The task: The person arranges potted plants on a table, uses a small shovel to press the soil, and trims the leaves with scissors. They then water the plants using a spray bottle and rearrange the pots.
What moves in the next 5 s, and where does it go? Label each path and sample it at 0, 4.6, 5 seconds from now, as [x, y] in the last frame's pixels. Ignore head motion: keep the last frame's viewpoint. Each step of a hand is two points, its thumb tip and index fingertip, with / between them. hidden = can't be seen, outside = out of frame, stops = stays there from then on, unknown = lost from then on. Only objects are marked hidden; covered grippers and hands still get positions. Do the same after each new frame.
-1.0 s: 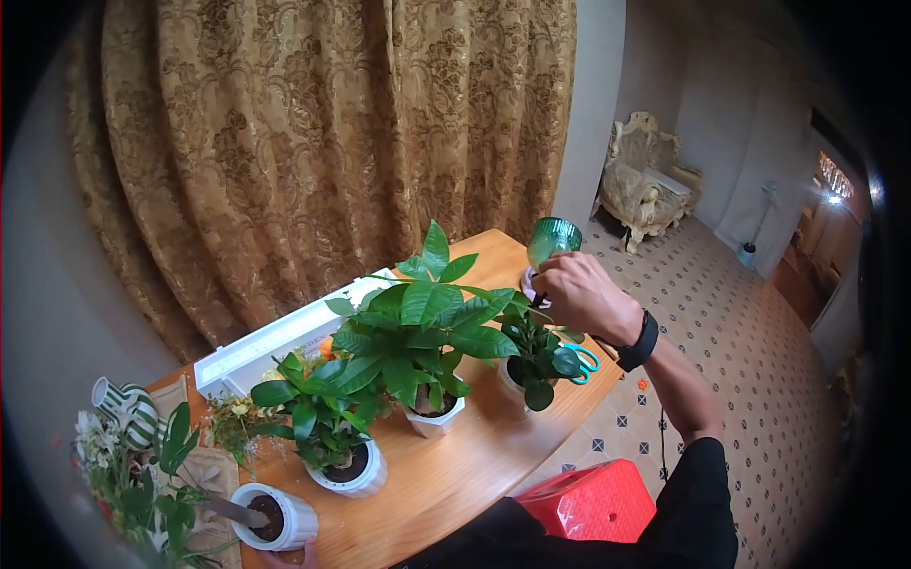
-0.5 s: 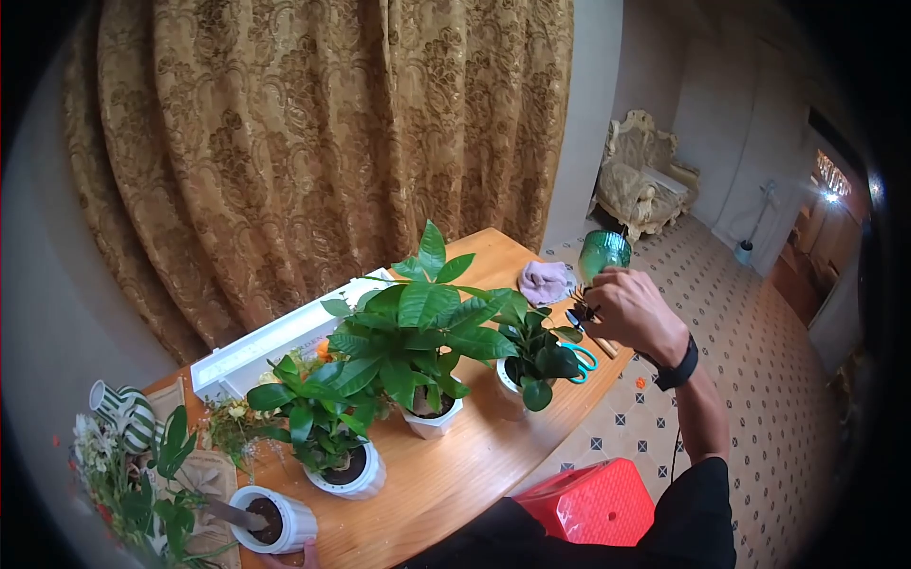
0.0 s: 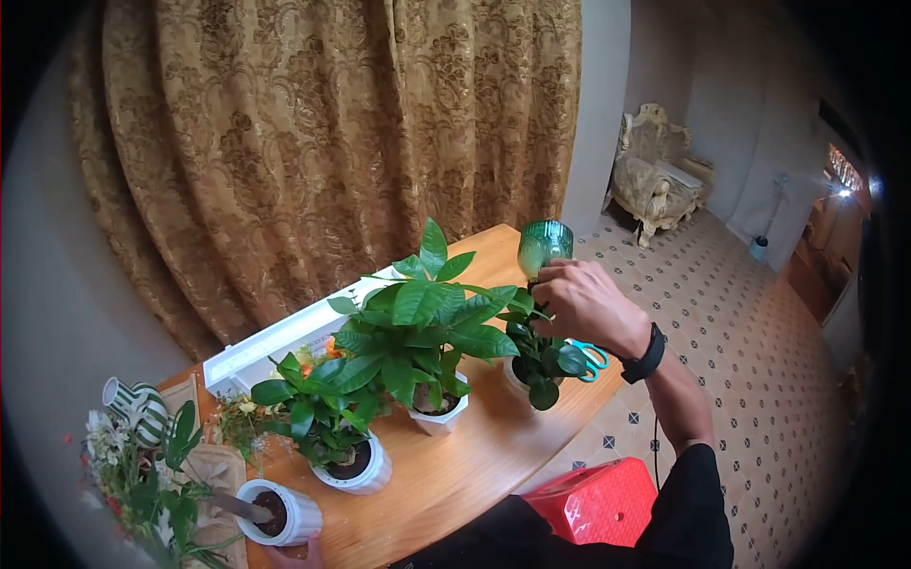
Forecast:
green glass spray bottle: [544, 252] [492, 122] [427, 122]
right hand: [550, 323]/[556, 308] [506, 211]/[520, 177] [448, 221]/[470, 191]

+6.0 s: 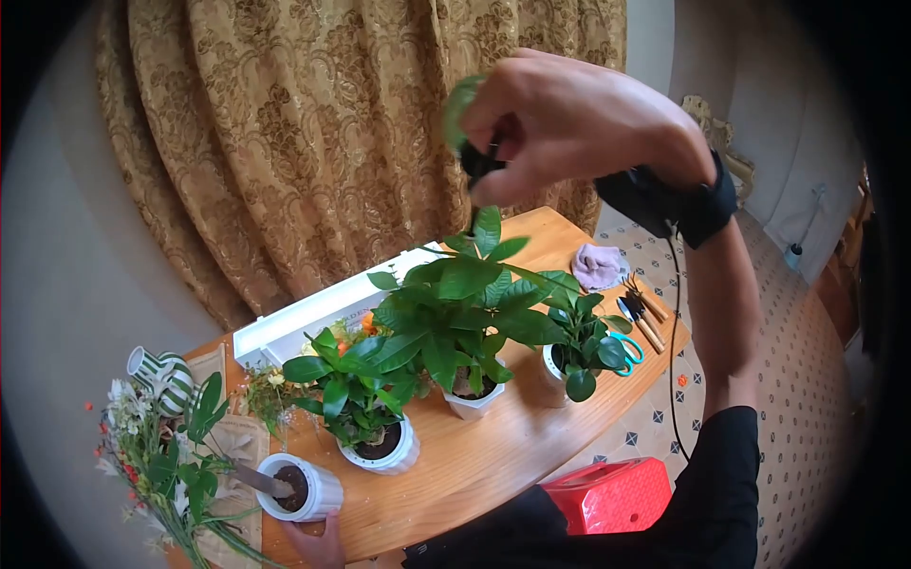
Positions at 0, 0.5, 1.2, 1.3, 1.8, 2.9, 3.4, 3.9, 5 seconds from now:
green glass spray bottle: [465, 114] [484, 98] [624, 403] [604, 415] [533, 357] [615, 355] [634, 310] [650, 268] [573, 441]
right hand: [495, 191]/[518, 160] [488, 165]/[510, 144] [636, 346]/[649, 382] [587, 385]/[611, 399] [505, 388]/[534, 385] [614, 322]/[628, 337] [628, 317]/[651, 319] [610, 319]/[631, 311] [598, 444]/[638, 436]

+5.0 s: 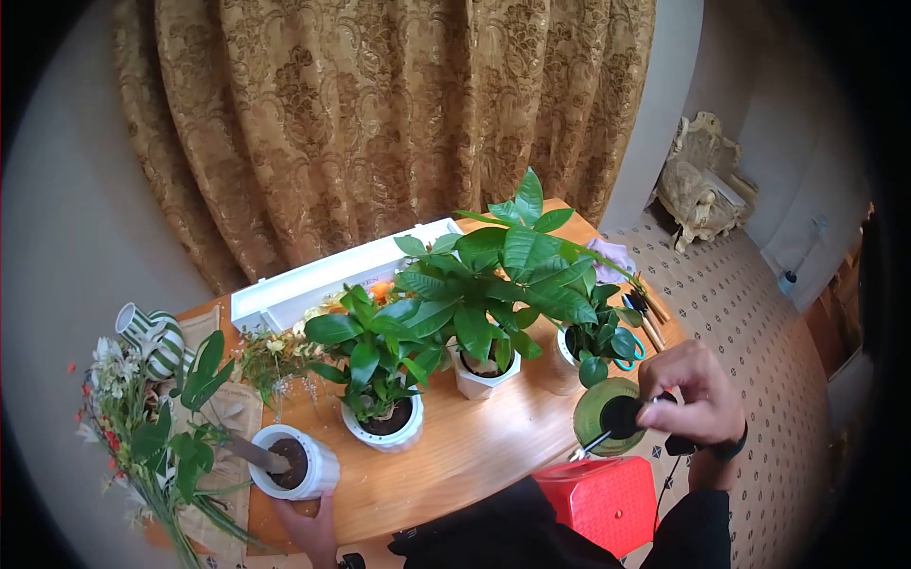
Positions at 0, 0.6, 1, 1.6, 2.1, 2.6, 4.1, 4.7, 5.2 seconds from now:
green glass spray bottle: [611, 417] [385, 101] [269, 131] [316, 127] [335, 118] [326, 171] [433, 389] [397, 423] [407, 408]
right hand: [638, 418]/[668, 415] [396, 236]/[432, 182] [313, 271]/[349, 225] [382, 240]/[412, 197] [362, 217]/[393, 181] [322, 219]/[378, 173] [392, 435]/[434, 431] [390, 434]/[423, 420] [399, 432]/[428, 420]

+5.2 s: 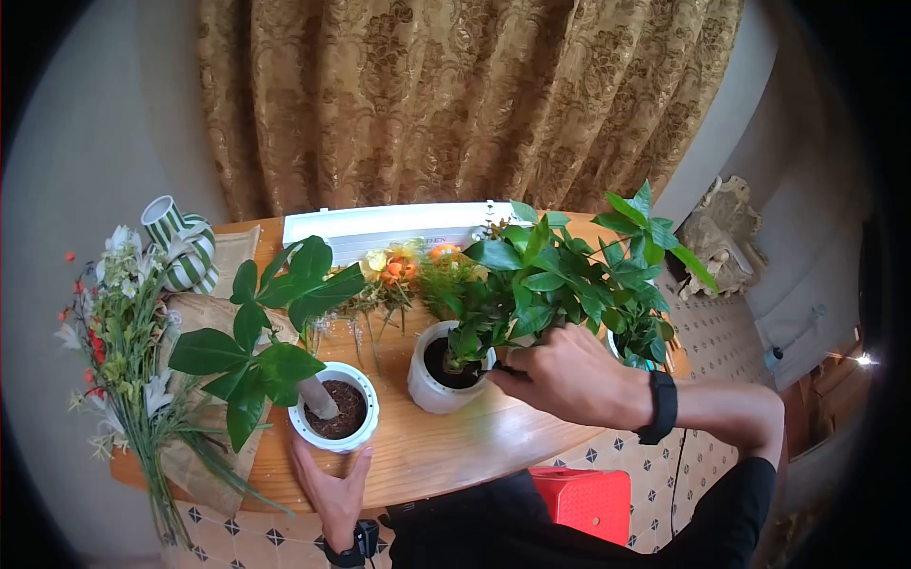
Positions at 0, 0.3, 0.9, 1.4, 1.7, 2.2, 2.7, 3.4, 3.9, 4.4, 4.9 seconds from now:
green glass spray bottle: [512, 358] [548, 432] [630, 508] [386, 24] [271, 29] [320, 20] [366, 17] [369, 249] [416, 467] [399, 340] [395, 344]
left hand: [365, 453]/[301, 424] [368, 451]/[300, 422] [380, 444]/[311, 407] [379, 445]/[306, 410] [378, 444]/[303, 409] [379, 444]/[305, 410] [380, 443]/[307, 410] [374, 443]/[306, 410] [378, 442]/[308, 403] [363, 461]/[292, 423] [364, 460]/[294, 422]
right hand: [503, 381]/[527, 373] [535, 389]/[559, 410] [579, 552]/[666, 483] [310, 251]/[341, 185] [221, 252]/[252, 188] [262, 276]/[297, 208] [295, 208]/[304, 151] outside/[426, 120] [423, 486]/[458, 442] [348, 441]/[360, 430] [349, 446]/[363, 433]

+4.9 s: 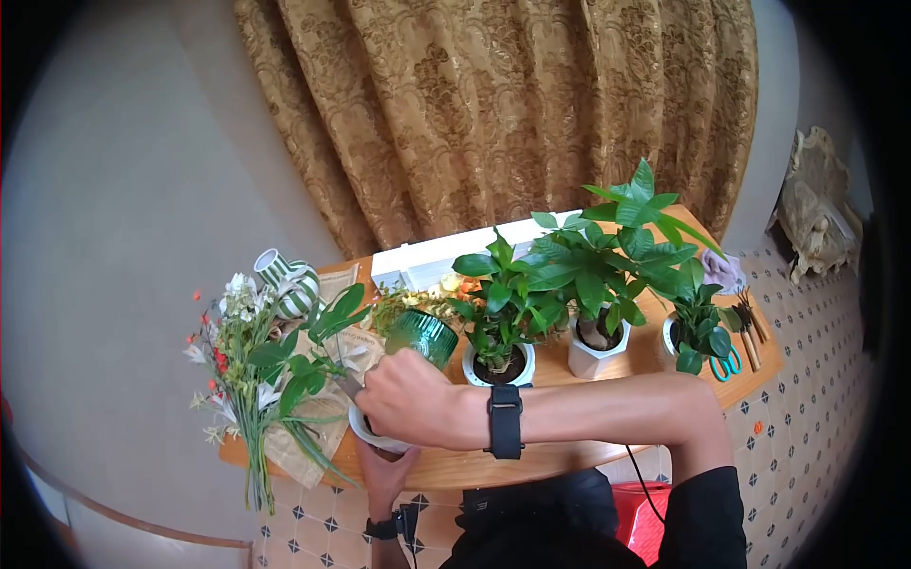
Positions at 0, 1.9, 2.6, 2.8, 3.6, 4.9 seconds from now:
green glass spray bottle: [420, 341] hidden [732, 300] stops

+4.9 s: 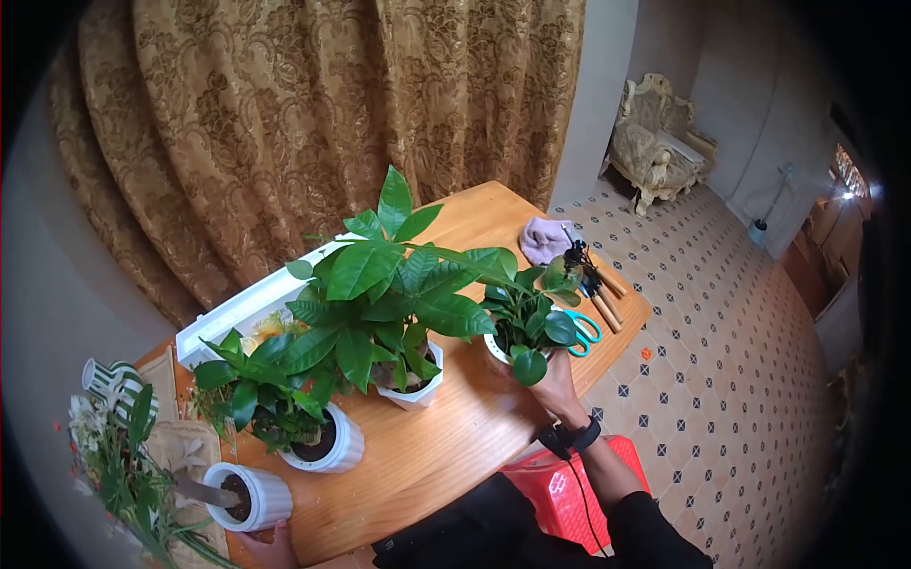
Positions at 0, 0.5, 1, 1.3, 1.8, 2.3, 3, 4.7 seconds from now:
small round-leaved plant in white pot: [524, 324] [505, 162] stops
tall leafy money tree in white faceted pot: [390, 313] [390, 313] [390, 313] [390, 313] [390, 313] [390, 313] [391, 312] [476, 163]
right hand: [505, 366]/[519, 332] [487, 186]/[506, 166] [489, 176]/[516, 167] [492, 180]/[515, 172] [492, 182]/[519, 174] [495, 279]/[503, 251] [396, 414]/[400, 331] [457, 193]/[489, 168]

